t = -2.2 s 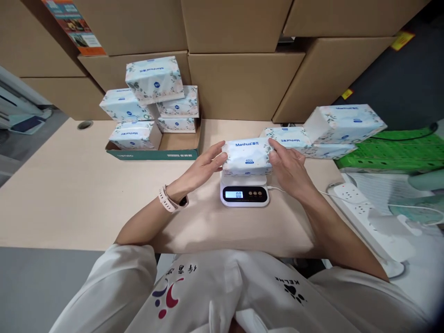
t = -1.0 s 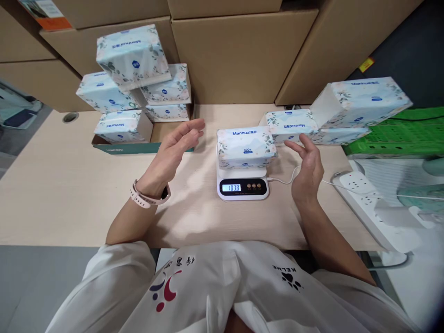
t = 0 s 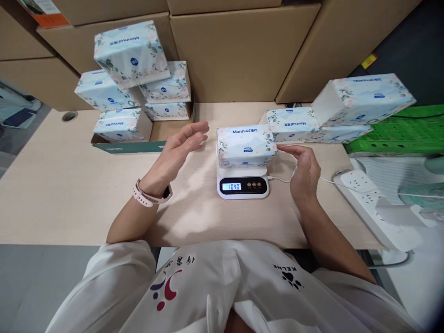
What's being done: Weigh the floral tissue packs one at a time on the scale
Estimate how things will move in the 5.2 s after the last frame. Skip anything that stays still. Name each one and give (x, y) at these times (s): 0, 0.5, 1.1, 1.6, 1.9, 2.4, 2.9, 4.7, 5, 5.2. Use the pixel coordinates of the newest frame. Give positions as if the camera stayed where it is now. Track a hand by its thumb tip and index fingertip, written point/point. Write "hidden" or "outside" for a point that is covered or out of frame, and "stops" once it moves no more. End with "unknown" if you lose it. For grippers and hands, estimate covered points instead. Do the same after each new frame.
floral tissue pack: (246, 145) (246, 145) (246, 145) (246, 145) (246, 145) (289, 107) (302, 104) stops
floral tissue pack: (132, 55) (132, 55) (132, 55) (132, 55) (132, 55) (132, 55) (132, 55) (246, 140) stops
left hand: (207, 132)/(210, 127) (209, 133)/(212, 128) (209, 134)/(213, 128) (209, 136)/(213, 129) (213, 139)/(209, 128) (277, 142)/(272, 87) (278, 110)/(271, 92) unknown
right hand: (307, 150)/(282, 147) (305, 151)/(281, 147) (306, 151)/(281, 148) (304, 151)/(281, 148) (298, 150)/(280, 142) (301, 143)/(333, 103) (313, 118)/(324, 95) (277, 146)/(258, 139) (282, 149)/(270, 139) (296, 148)/(279, 139)

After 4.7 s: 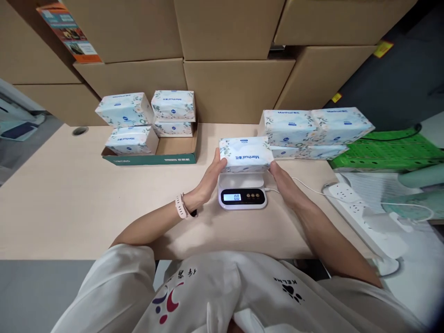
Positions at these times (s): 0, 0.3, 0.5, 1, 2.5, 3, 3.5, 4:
right hand: (272, 159)/(256, 155) (277, 163)/(265, 155) (288, 162)/(273, 155) stops

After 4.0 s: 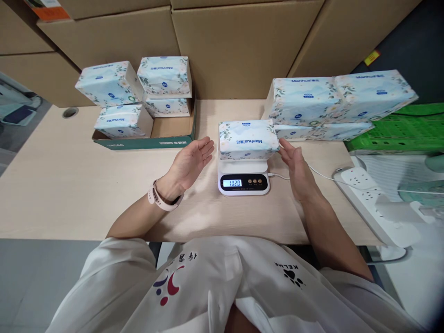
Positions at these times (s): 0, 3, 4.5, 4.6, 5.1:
floral tissue pack: (164, 77) (244, 138) stops
right hand: (301, 145)/(278, 136) (285, 140)/(264, 132) (320, 145)/(287, 139) (318, 146)/(285, 139) (313, 149)/(280, 141)

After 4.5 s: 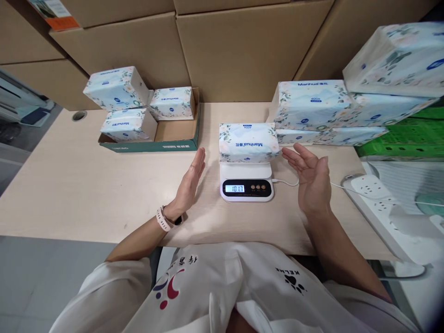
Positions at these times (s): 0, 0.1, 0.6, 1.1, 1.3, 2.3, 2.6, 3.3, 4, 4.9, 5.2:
floral tissue pack: (248, 142) (248, 142) (248, 142) (248, 142) (248, 142) (248, 142) (260, 130) (327, 62) (334, 47) (330, 50) (330, 50)
floral tissue pack: (128, 125) (128, 125) (128, 125) (128, 125) (128, 125) (128, 125) (128, 125) (128, 125) (128, 125) (151, 126) (159, 126)
floral tissue pack: (297, 136) (297, 136) (297, 136) (297, 136) (297, 136) (297, 136) (297, 136) (297, 136) (300, 120) (293, 124) (293, 124)
right hand: (328, 153)/(292, 145) (326, 154)/(290, 145) (320, 157)/(285, 146) (316, 158)/(285, 147) (317, 158)/(285, 147) (293, 151)/(275, 140) (294, 166)/(295, 128) (346, 124)/(359, 114) (301, 118)/(298, 122) (182, 111)/(174, 120) (155, 107)/(166, 109)

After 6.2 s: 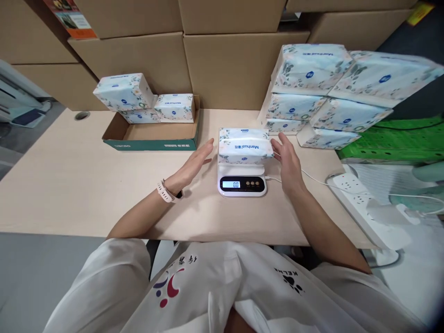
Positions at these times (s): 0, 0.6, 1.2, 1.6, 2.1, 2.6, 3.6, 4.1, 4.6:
floral tissue pack: (245, 145) (245, 145) (245, 145) (245, 145) (246, 145) (298, 138) (290, 140) stops
floral tissue pack: (123, 93) (123, 93) (123, 93) (123, 93) (123, 93) (123, 93) (123, 93) (133, 97) (137, 99)
left hand: (215, 142)/(218, 134) (209, 137)/(217, 137) (210, 136)/(217, 137) (211, 137)/(219, 138) (217, 141)/(232, 140) (286, 148)/(276, 138) unknown
right hand: (282, 144)/(277, 131) (285, 150)/(273, 140) (288, 151)/(272, 141) (288, 151)/(271, 141) (280, 154)/(267, 141) (315, 140)/(320, 133) (260, 147)/(259, 131) (232, 134)/(226, 127) (159, 87)/(158, 92)

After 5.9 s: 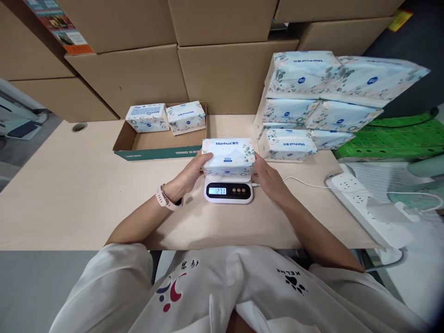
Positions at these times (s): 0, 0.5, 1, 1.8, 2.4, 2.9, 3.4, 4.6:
floral tissue pack: (228, 156) (229, 156) (229, 156) (229, 156) (229, 156) (229, 156) (274, 132) (303, 124)
green cardboard tray: (160, 143) (160, 143) (160, 143) (144, 141) stops
left hand: (214, 152)/(218, 151) (202, 143)/(214, 144) (201, 143)/(210, 143) (176, 144)/(172, 149) (198, 145)/(199, 151) (192, 160)/(195, 158) (231, 148)/(232, 150) unknown
right hand: (255, 162)/(250, 150) (292, 155)/(267, 150) (290, 156)/(264, 153) (290, 155)/(264, 154) (280, 160)/(258, 155) (281, 160)/(258, 155) (297, 155)/(318, 120) (275, 159)/(274, 145)

